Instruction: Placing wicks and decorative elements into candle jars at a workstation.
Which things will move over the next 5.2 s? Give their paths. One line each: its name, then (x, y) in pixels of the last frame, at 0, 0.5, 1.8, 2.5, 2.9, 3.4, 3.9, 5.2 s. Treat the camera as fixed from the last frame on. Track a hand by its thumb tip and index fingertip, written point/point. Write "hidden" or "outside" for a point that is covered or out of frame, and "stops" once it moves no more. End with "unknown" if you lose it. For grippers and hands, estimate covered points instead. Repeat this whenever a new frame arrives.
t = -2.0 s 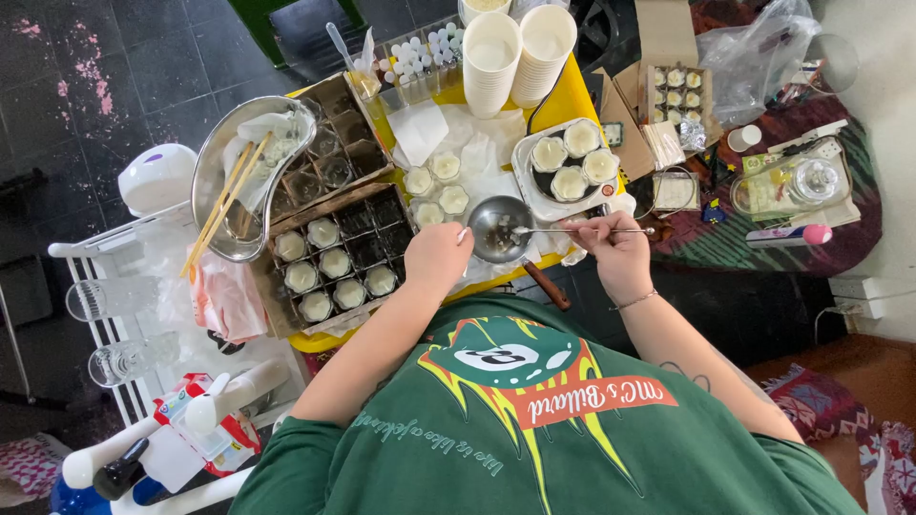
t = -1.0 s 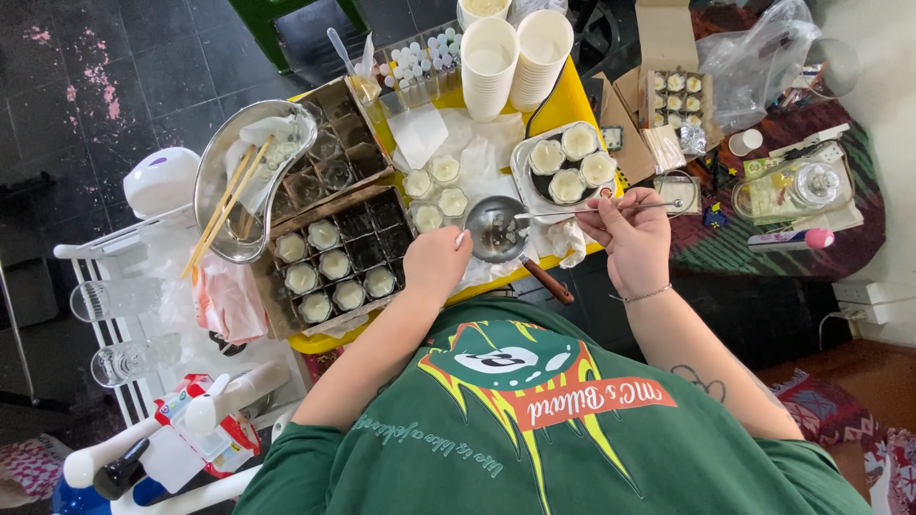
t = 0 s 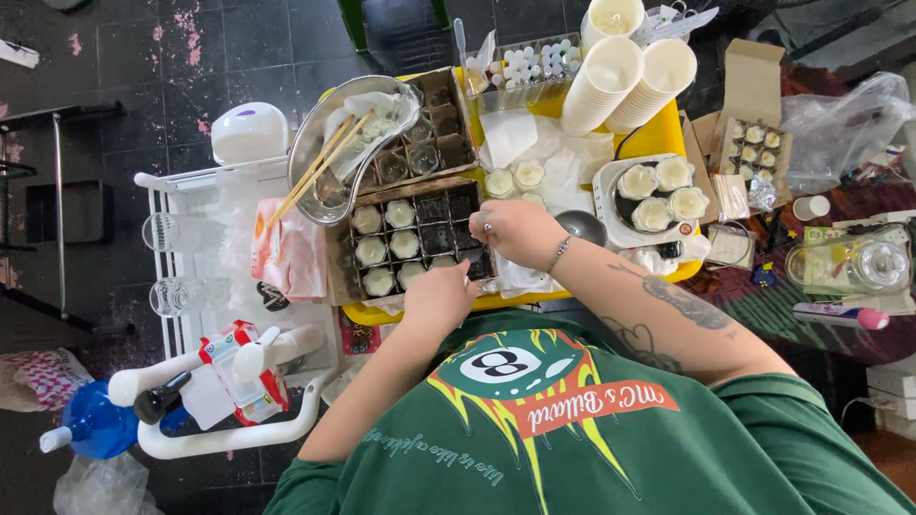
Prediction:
long thin metal spoon: (482, 235) (488, 215) (482, 230) (483, 242) (487, 233) (482, 226) (482, 223) (488, 236)
right hand: (489, 237)/(482, 236) (490, 219)/(488, 219) (481, 235)/(476, 231) (481, 245)/(480, 243) (492, 234)/(492, 237) (475, 227)/(476, 224) (483, 224)/(480, 224) (492, 235)/(490, 237)

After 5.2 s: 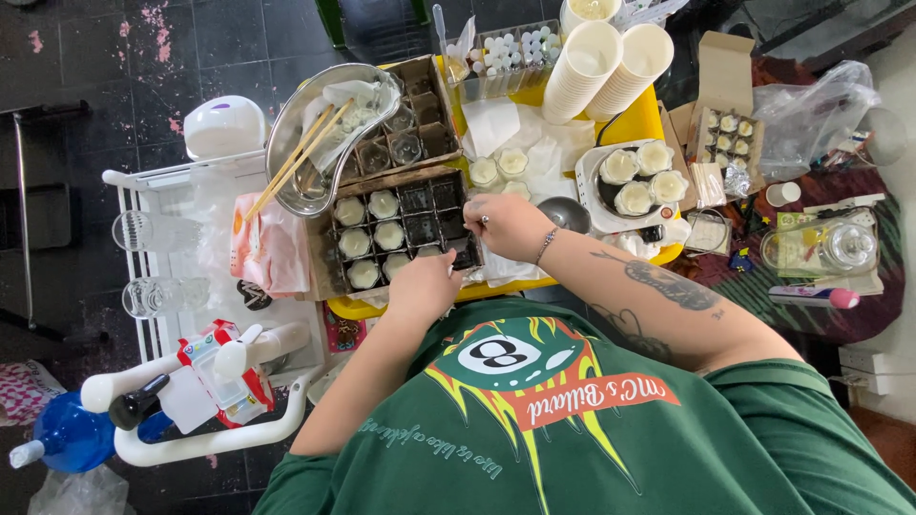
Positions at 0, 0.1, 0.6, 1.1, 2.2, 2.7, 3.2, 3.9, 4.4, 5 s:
long thin metal spoon: (477, 229) (477, 227) (556, 186) (652, 247) (680, 239) (644, 236) (494, 255) (474, 254) (479, 251) (479, 228)
left hand: (458, 274)/(451, 260) (457, 275)/(452, 257) (458, 267)/(453, 242) (537, 260)/(510, 271) (527, 243)/(518, 256) (504, 258)/(484, 272) (454, 285)/(446, 246) stops
right hand: (480, 228)/(479, 229) (477, 228)/(477, 227) (560, 177)/(580, 176) (662, 248)/(679, 255) (691, 237)/(712, 246) (657, 232)/(672, 233) (500, 262)/(501, 262) (481, 256)/(481, 258) (489, 250)/(489, 252) (485, 229)/(484, 228)

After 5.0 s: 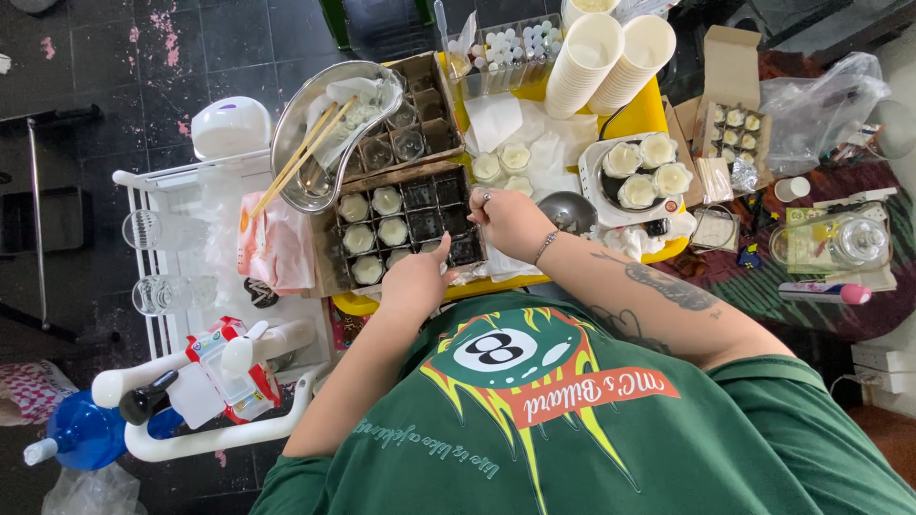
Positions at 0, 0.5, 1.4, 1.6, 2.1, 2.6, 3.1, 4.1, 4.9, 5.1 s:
long thin metal spoon: (477, 217) (493, 218) (648, 234) (644, 236) (661, 243) (651, 225) (482, 250) (477, 263) (646, 257) (645, 267)
left hand: (456, 276)/(447, 235) (455, 275)/(447, 233) (537, 234)/(517, 247) (532, 233)/(516, 247) (529, 234)/(515, 247) (512, 241)/(491, 255) (443, 270)/(423, 284) (442, 273)/(423, 285) (518, 254)/(514, 223) (536, 253)/(537, 213)
right hand: (483, 219)/(482, 217) (496, 211)/(499, 216) (655, 234)/(668, 246) (648, 238)/(665, 250) (667, 247)/(684, 258) (664, 221)/(685, 228) (487, 253)/(482, 251) (489, 263)/(485, 270) (656, 258)/(670, 265) (654, 270)/(667, 280)

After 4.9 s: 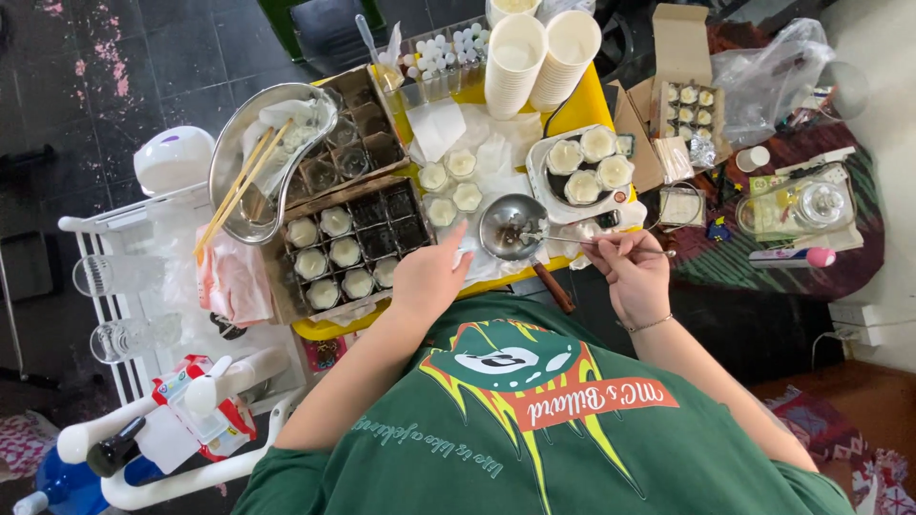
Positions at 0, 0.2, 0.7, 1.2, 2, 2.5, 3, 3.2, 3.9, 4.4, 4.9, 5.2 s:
long thin metal spoon: (597, 243) (599, 253) (624, 254) (518, 247) (443, 238) (435, 255) (423, 251) (430, 229) (431, 242) (440, 237) (429, 242) (438, 238)
left hand: (469, 256)/(462, 226) (490, 253)/(486, 212) (492, 253)/(486, 213) (426, 299)/(422, 283) (416, 309)/(420, 282) (409, 315)/(424, 290) stops
right hand: (606, 243)/(620, 248) (609, 254)/(622, 262) (630, 253)/(648, 264) (524, 241)/(530, 243) (446, 240)/(449, 243) (431, 262)/(433, 264) (434, 257)/(428, 259) (424, 240)/(428, 238) (431, 253)/(437, 249) (428, 241)/(443, 245) (421, 248)/(434, 247) (432, 245)/(441, 249)

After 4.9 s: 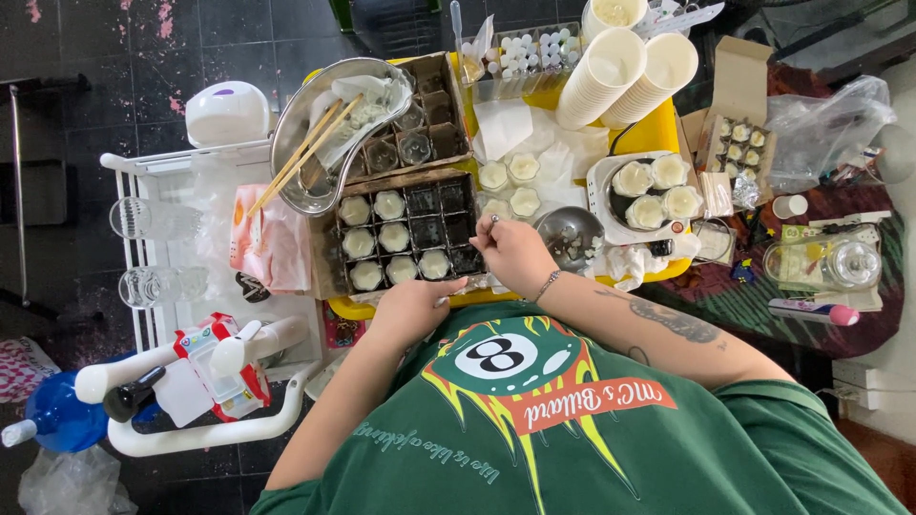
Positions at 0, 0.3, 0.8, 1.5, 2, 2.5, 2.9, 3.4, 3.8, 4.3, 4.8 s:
long thin metal spoon: (482, 236) (489, 234) (489, 242) (627, 230) (648, 265) (662, 269) (671, 266) (668, 269) (671, 247) (494, 250) (478, 243)
left hand: (444, 304)/(464, 281) (444, 305)/(463, 280) (443, 305)/(464, 280) (466, 287)/(471, 277) (543, 238)/(517, 251) (539, 236)/(517, 251) (541, 237)/(518, 252) (543, 236)/(518, 252) (503, 247)/(481, 261) (451, 297)/(455, 281) (450, 297)/(453, 284)
right hand: (473, 240)/(486, 242) (481, 239)/(490, 245) (486, 245)/(494, 247) (637, 229)/(652, 230) (658, 266)/(672, 276) (670, 272)/(688, 284) (687, 268)/(703, 277) (684, 270)/(700, 277) (689, 247)/(709, 252) (501, 253)/(499, 254) (485, 247)/(486, 248)

